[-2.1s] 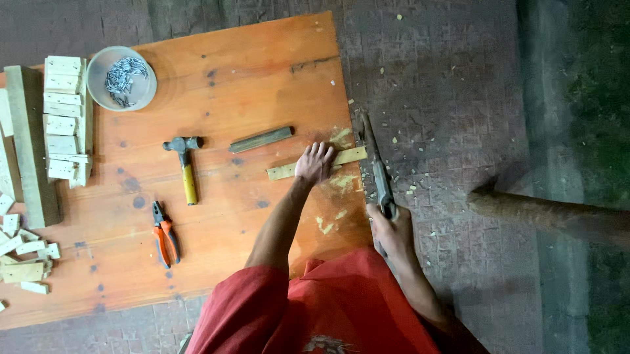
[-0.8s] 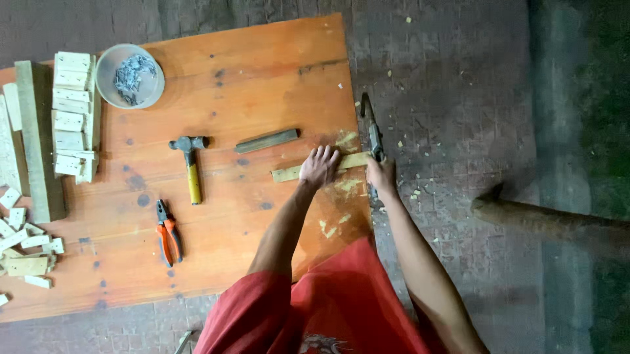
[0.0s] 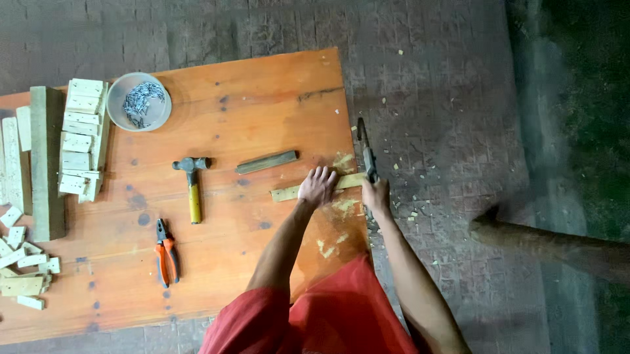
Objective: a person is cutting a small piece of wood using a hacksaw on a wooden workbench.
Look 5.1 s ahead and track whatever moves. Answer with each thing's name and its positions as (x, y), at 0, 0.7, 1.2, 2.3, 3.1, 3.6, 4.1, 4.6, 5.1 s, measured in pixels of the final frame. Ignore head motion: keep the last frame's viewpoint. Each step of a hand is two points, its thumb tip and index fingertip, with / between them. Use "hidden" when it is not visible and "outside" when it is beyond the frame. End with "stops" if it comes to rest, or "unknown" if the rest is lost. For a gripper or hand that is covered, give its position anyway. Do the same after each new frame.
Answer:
hacksaw with grey handle: (368, 162) (381, 195) (371, 159) (369, 160) (371, 170) (376, 170) (379, 199) (377, 204) (376, 205)
right hand: (361, 183)/(362, 192) (374, 233)/(381, 254) (365, 177)/(365, 190) (362, 172)/(365, 183) (364, 185)/(368, 201) (366, 185)/(366, 200) (370, 220)/(376, 242) (369, 229)/(375, 247) (369, 232)/(378, 249)

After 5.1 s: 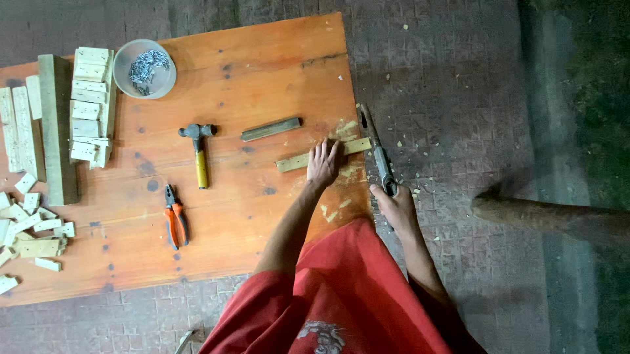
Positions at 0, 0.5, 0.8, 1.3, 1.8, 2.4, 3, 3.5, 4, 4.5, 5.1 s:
hacksaw with grey handle: (381, 160) (386, 163) (390, 163) (387, 163) (379, 163) (385, 162) (387, 161) (386, 155) (376, 129) (385, 150) (378, 133)
right hand: (374, 187)/(382, 202) (377, 185)/(384, 201) (381, 185)/(387, 204) (379, 185)/(385, 203) (370, 191)/(379, 206) (375, 186)/(384, 202) (377, 184)/(386, 205) (377, 174)/(384, 194) (370, 141)/(372, 157) (378, 168)/(379, 189) (371, 146)/(370, 162)

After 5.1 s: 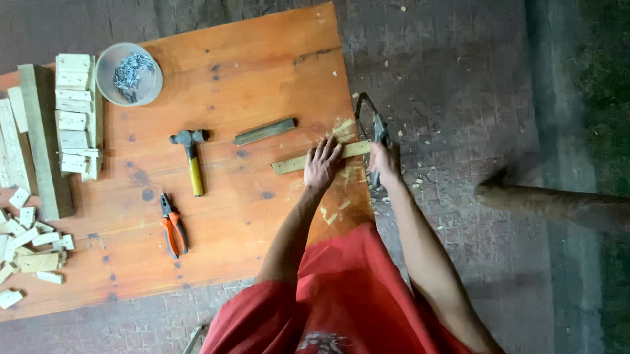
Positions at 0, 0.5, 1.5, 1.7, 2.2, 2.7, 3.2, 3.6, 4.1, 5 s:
hacksaw with grey handle: (378, 133) (390, 146) (388, 152) (394, 178) (376, 132) (380, 139) (385, 149) (377, 125) (391, 167) (394, 165)
right hand: (371, 147)/(370, 164) (382, 160)/(389, 175) (379, 174)/(379, 187) (386, 213)/(391, 231) (369, 148)/(370, 163) (376, 155)/(376, 172) (378, 168)/(377, 191) (370, 141)/(369, 154) (382, 192)/(383, 213) (385, 191)/(387, 209)

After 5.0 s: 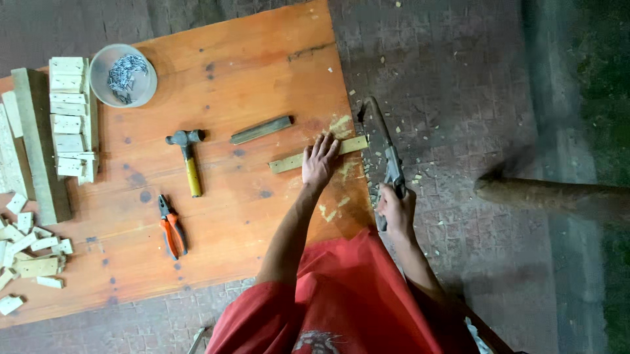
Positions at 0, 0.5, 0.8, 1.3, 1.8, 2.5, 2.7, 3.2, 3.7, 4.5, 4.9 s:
hacksaw with grey handle: (390, 159) (374, 125) (383, 164) (369, 121) (384, 137) (382, 136) (385, 140) (387, 135) (396, 128) (390, 150) (377, 124)
right hand: (381, 186)/(384, 203) (367, 148)/(369, 157) (373, 195)/(376, 215) (366, 135)/(366, 146) (375, 148)/(382, 164) (375, 146)/(377, 155) (378, 153)/(380, 168) (381, 141)/(389, 155) (388, 142)/(395, 158) (380, 175)/(385, 189) (369, 146)/(369, 162)

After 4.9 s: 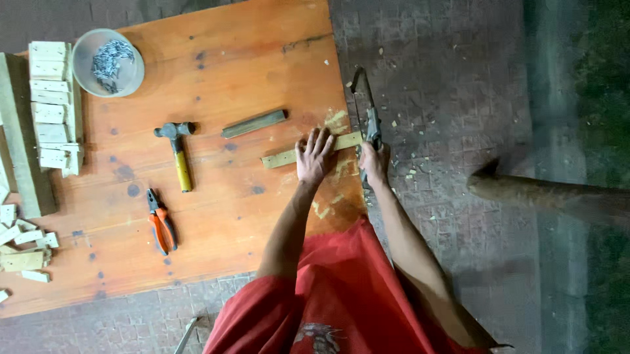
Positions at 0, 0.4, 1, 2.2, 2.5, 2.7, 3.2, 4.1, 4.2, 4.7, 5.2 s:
hacksaw with grey handle: (371, 122) (381, 147) (375, 143) (376, 146) (371, 119) (379, 146) (371, 124) (369, 126) (372, 133) (372, 133) (377, 138)
right hand: (362, 145)/(361, 161) (369, 172)/(370, 190) (365, 162)/(369, 179) (367, 171)/(369, 186) (363, 139)/(367, 152) (370, 174)/(373, 191) (363, 149)/(365, 163) (365, 145)/(364, 159) (366, 154)/(366, 169) (365, 151)/(365, 173) (370, 155)/(373, 169)

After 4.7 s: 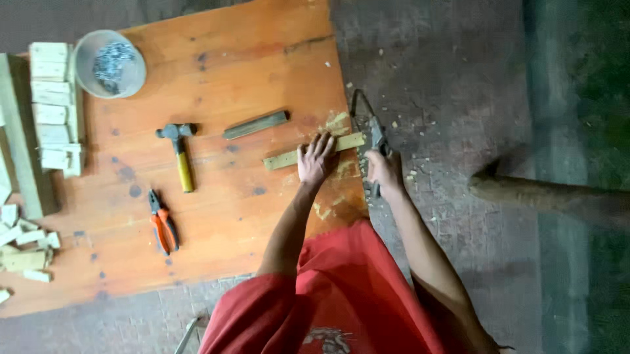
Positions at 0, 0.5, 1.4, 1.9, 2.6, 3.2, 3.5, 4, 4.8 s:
hacksaw with grey handle: (375, 134) (380, 139) (381, 147) (374, 124) (381, 143) (386, 124) (386, 130) (380, 133) (372, 133)
right hand: (367, 151)/(367, 174) (373, 156)/(376, 170) (373, 171)/(376, 189) (367, 143)/(370, 156) (373, 171)/(378, 185) (383, 134)/(392, 145) (380, 142)/(386, 156) (373, 149)/(374, 165) (366, 156)/(367, 170)

